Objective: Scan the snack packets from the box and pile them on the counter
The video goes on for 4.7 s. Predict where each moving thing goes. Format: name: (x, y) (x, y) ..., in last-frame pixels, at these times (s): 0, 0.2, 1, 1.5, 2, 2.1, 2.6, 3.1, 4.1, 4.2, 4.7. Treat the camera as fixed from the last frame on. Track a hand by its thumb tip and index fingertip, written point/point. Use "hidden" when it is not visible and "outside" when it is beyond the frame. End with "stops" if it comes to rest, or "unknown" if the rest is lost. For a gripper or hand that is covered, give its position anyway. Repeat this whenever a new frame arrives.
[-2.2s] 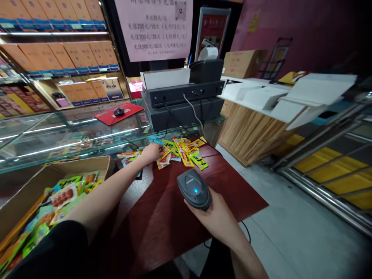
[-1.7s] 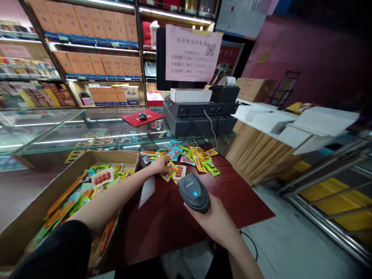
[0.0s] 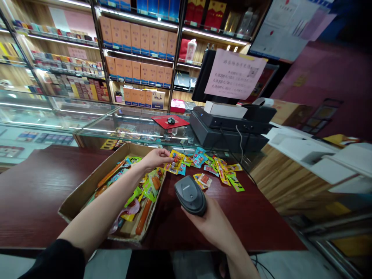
gray handheld barcode scanner: (191, 196) (191, 196) (208, 197) (241, 202) (241, 200) (240, 201) (241, 201) (211, 193) (188, 197) (190, 199) (211, 200)
small yellow snack packet: (205, 180) (205, 180) (205, 180) (206, 179) (212, 183) (212, 183) (211, 179) (190, 164) (173, 164) (166, 157) hidden
left hand: (177, 162)/(169, 159) (178, 161)/(169, 158) (178, 160)/(171, 159) (205, 175)/(200, 173) (213, 181)/(211, 176) (211, 181)/(212, 179) (211, 183)/(212, 180) (189, 162)/(181, 162) (172, 165)/(165, 163) (164, 160)/(157, 158) (181, 161)/(172, 158)
right hand: (186, 208)/(183, 195) (186, 208)/(184, 195) (203, 208)/(201, 193) (235, 207)/(232, 197) (235, 205)/(233, 197) (235, 205)/(233, 197) (234, 206)/(232, 197) (205, 201)/(203, 191) (185, 210)/(181, 195) (186, 211)/(183, 196) (207, 212)/(204, 197)

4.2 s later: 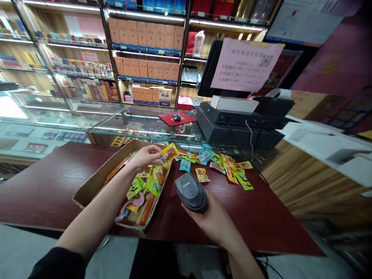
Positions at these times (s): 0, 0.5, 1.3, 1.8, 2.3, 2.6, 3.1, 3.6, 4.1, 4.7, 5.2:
gray handheld barcode scanner: (191, 193) (212, 196) (253, 204) (239, 200) (206, 192) (203, 193) (205, 193) (205, 194) (205, 195) (215, 190) (235, 193)
small yellow snack packet: (202, 175) (202, 175) (207, 177) (204, 172) (184, 167) (173, 168) (185, 175) (185, 177) (185, 178) (168, 160) hidden
left hand: (166, 155)/(160, 154) (182, 157)/(175, 154) (205, 184)/(206, 174) (206, 174)/(202, 174) (184, 163)/(183, 160) (185, 156)/(186, 161) (192, 174)/(191, 174) (189, 179)/(187, 177) (189, 178)/(185, 178) (169, 168)/(165, 165) (181, 161)/(175, 160)
right hand: (187, 205)/(184, 191) (208, 207)/(204, 192) (247, 210)/(245, 199) (233, 206)/(230, 193) (199, 202)/(198, 187) (197, 203)/(195, 190) (198, 202)/(196, 188) (198, 203)/(196, 187) (198, 205)/(196, 190) (209, 199)/(207, 186) (229, 199)/(226, 189)

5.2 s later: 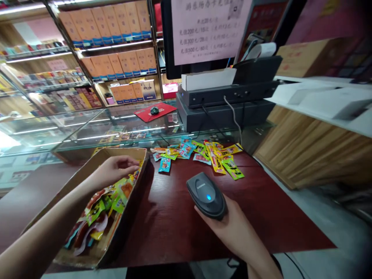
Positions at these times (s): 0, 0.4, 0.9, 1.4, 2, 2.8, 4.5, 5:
gray handheld barcode scanner: (206, 196) (222, 206) (178, 211) (140, 214) (146, 215) (230, 203) (224, 208) (188, 205)
small blue snack packet: (165, 165) (166, 166) (155, 181) (130, 189) (96, 187) hidden hidden hidden
long yellow snack packet: hidden hidden hidden hidden hidden (222, 160) (188, 174) (170, 179)
left hand: (139, 168)/(138, 167) (169, 166)/(165, 163) (157, 183)/(156, 177) (132, 193)/(134, 187) (95, 185)/(100, 177) (194, 168)/(191, 165) (178, 188)/(183, 187) (164, 185)/(167, 182)
right hand: (198, 207)/(197, 192) (213, 216)/(211, 200) (169, 225)/(167, 203) (130, 230)/(134, 211) (143, 234)/(138, 214) (222, 214)/(219, 196) (214, 217)/(213, 201) (177, 214)/(181, 202)

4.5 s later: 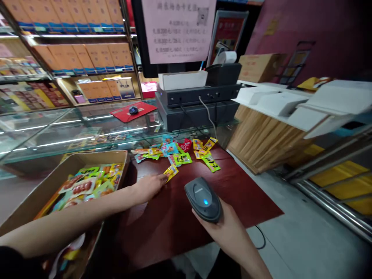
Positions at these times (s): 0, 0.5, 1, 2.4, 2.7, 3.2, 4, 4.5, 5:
gray handheld barcode scanner: (203, 200) (171, 203) (180, 209) (150, 227) (167, 216) (214, 195) (196, 210) (141, 235) (143, 228)
long yellow snack packet: (170, 173) (153, 180) (157, 183) hidden hidden hidden hidden hidden hidden
green snack packet: (183, 159) (183, 159) (183, 159) (183, 159) (183, 159) (183, 159) (169, 170) (131, 187) (130, 185)
left hand: (162, 188)/(167, 186) (147, 187)/(150, 184) (149, 189)/(153, 184) (60, 196)/(64, 189) (105, 184)/(106, 183) (179, 162)/(177, 157) (168, 174)/(162, 170) (121, 196)/(125, 189) (118, 191)/(122, 187)
right hand: (196, 210)/(194, 195) (161, 214)/(164, 201) (170, 220)/(174, 204) (146, 248)/(143, 224) (164, 233)/(160, 213) (209, 204)/(206, 188) (192, 224)/(187, 204) (144, 254)/(133, 229) (145, 244)/(135, 219)

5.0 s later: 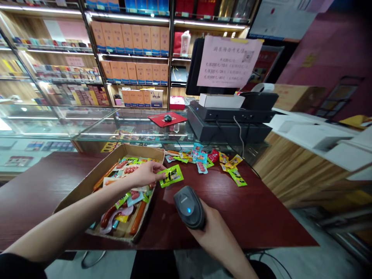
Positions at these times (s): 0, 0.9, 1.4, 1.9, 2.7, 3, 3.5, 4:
gray handheld barcode scanner: (189, 208) (188, 204) (182, 204) (200, 200) (274, 221) (248, 211) (182, 194) (180, 192)
green snack packet: (171, 176) (168, 177) (162, 176) hidden hidden hidden hidden hidden
green snack packet: (238, 178) (238, 178) (238, 178) (238, 178) (237, 180) (213, 178) (167, 167) (167, 170)
left hand: (171, 176)/(167, 175) (163, 176)/(167, 176) (159, 176)/(161, 175) (154, 162)/(149, 160) (235, 182)/(239, 173) (214, 176)/(210, 174) (163, 163)/(160, 157) (162, 168)/(162, 161)
right hand: (191, 221)/(184, 199) (187, 218)/(181, 197) (180, 217)/(173, 197) (200, 214)/(195, 195) (270, 229)/(267, 215) (245, 221)/(242, 208) (181, 207)/(177, 190) (179, 205)/(175, 190)

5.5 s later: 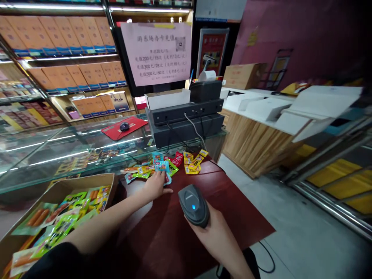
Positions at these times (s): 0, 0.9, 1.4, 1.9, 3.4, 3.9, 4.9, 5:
gray handheld barcode scanner: (194, 206) (150, 221) (135, 219) (121, 219) (126, 212) (173, 195) (178, 203) (173, 205)
small blue snack packet: (166, 177) (155, 184) (121, 193) (108, 196) hidden hidden hidden hidden
left hand: (171, 188)/(166, 176) (156, 199)/(160, 188) (118, 198)/(122, 182) (100, 203)/(105, 191) (75, 188)/(78, 185) unknown
right hand: (190, 215)/(186, 201) (145, 236)/(145, 216) (125, 236)/(128, 217) (113, 237)/(115, 216) (118, 228)/(122, 212) (164, 207)/(166, 193) (169, 215)/(171, 200) (164, 217)/(167, 203)

